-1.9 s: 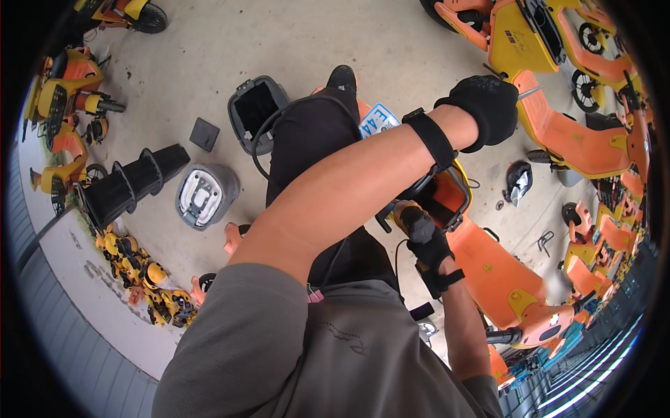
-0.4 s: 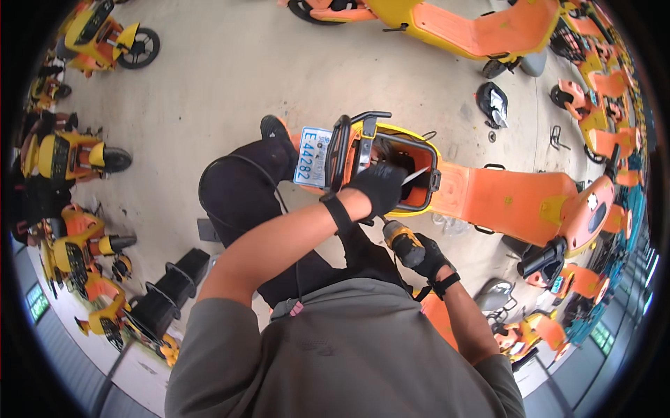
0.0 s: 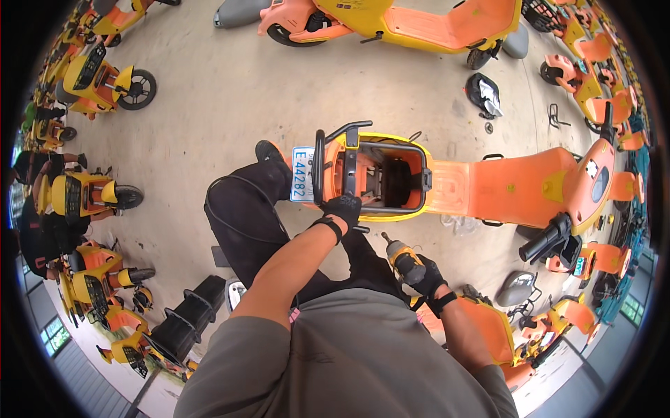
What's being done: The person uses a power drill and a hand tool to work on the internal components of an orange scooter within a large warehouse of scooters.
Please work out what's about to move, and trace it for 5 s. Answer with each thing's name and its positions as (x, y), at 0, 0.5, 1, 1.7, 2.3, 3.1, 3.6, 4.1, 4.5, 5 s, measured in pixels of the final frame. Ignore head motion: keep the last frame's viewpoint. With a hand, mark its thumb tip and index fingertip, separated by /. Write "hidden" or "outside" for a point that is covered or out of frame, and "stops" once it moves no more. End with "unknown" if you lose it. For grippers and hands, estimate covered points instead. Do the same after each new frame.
yellow and black power drill: (406, 264) (409, 269) (418, 258) (419, 218) (424, 221) (432, 228) (423, 226) (420, 215) (413, 197) (398, 176)
blue-handled scissors: (361, 198) (364, 197) (310, 178) (153, 130) hidden (203, 251) (190, 109) (345, 64) (329, 58) (298, 48)
left hand: (354, 205)/(355, 205) (354, 205)/(355, 203) (369, 190)/(366, 188) (159, 111)/(165, 111) unknown
right hand: (401, 272)/(404, 262) (403, 274)/(405, 266) (411, 264)/(406, 257) (406, 224)/(404, 215) (408, 224)/(406, 212) (420, 239)/(421, 228) (414, 235)/(409, 225) (410, 226)/(404, 211) (408, 213)/(400, 196) (388, 173)/(381, 165)

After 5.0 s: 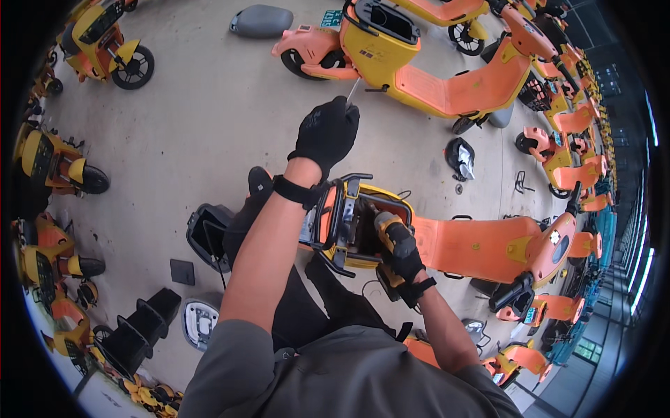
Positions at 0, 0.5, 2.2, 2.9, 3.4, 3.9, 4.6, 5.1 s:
yellow and black power drill: (395, 234) (390, 221) (378, 201) (374, 205) stops
blue-handled scissors: (349, 100) (361, 104) (361, 114) (363, 118) (358, 122) (363, 122) stops
left hand: (353, 110)/(344, 115) (362, 114)/(352, 117) (358, 123)/(350, 127) (361, 127)/(353, 127) (358, 130)/(349, 129) (360, 132)/(353, 130) stops
right hand: (387, 230)/(381, 222) (378, 232)/(376, 216) (374, 216)/(374, 213) (369, 219)/(369, 215) (368, 219)/(368, 217) (367, 225)/(367, 221) stops

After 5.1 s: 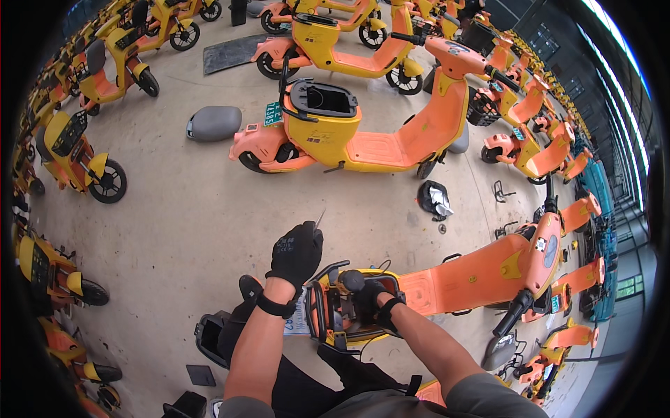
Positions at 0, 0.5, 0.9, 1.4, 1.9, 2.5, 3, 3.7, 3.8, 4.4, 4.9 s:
yellow and black power drill: (352, 281) (352, 281) (352, 281) (352, 281) (349, 280) (345, 280) (344, 277) (334, 277) (335, 278) (340, 281) (344, 281)
right hand: (354, 304)/(354, 296) (353, 302)/(354, 294) (355, 300)/(354, 297) (356, 302)/(356, 298) (353, 298)/(355, 295) (348, 295)/(351, 295) (348, 294)/(352, 293) (342, 297)/(347, 294) (342, 294)/(347, 293) (347, 298)/(347, 291) (350, 298)/(351, 290)

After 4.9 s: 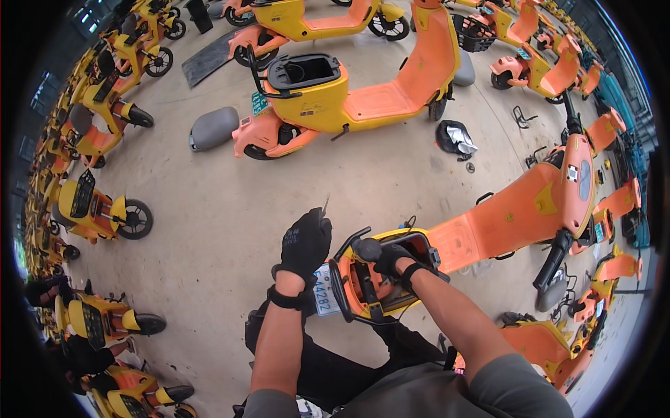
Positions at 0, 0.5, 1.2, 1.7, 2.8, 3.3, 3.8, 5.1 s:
yellow and black power drill: (368, 250) (383, 242) (393, 230) (392, 229) (393, 228) (386, 241) (385, 244) (378, 246)
blue-handled scissors: (323, 210) (343, 200) (335, 193) (332, 193) (332, 195) (329, 204) (327, 208) (324, 207)
left hand: (325, 221)/(322, 218) (341, 213)/(338, 211) (334, 208)/(332, 204) (331, 211)/(331, 205) (332, 211)/(330, 208) (329, 215)/(325, 214) (327, 218)/(323, 217) (326, 219)/(320, 216)
right hand: (378, 267)/(378, 258) (383, 249)/(378, 253) (390, 242)/(386, 243) (389, 243)/(385, 243) (397, 246)/(391, 241) (386, 258)/(384, 253) (387, 259)/(384, 256) (381, 262)/(380, 259)

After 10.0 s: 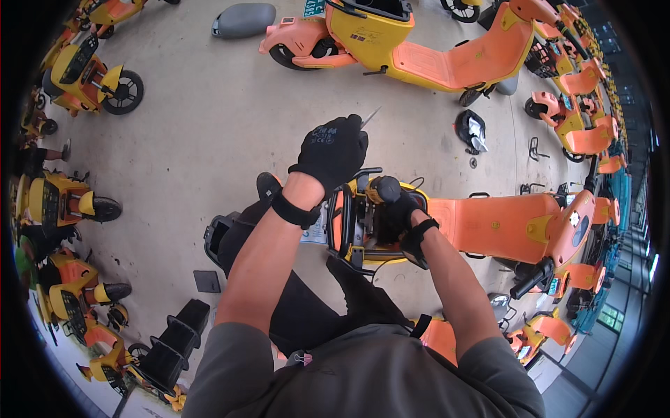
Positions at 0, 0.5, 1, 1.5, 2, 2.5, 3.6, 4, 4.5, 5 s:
yellow and black power drill: (385, 191) (389, 193) (392, 192) (395, 197) (403, 207) (417, 245) (414, 284) (420, 268) (430, 241) (437, 246)
blue-handled scissors: (364, 123) (365, 127) (368, 127) (366, 125) hidden hidden hidden hidden hidden (255, 309)
left hand: (358, 135)/(350, 133) (362, 139)/(354, 137) (364, 138)/(356, 136) (360, 140)/(357, 126) (353, 147)/(370, 111) (368, 173)/(365, 171) (369, 176)/(365, 173) (338, 106)/(330, 103) (214, 266)/(209, 267) (246, 295)/(241, 293)
right hand: (377, 211)/(378, 206) (385, 220)/(381, 211) (388, 216)/(385, 208) (386, 220)/(383, 215) (389, 222)/(389, 201) (406, 259)/(407, 245) (398, 295)/(402, 288) (408, 279)/(409, 273) (421, 247)/(420, 238) (423, 265)/(423, 256)

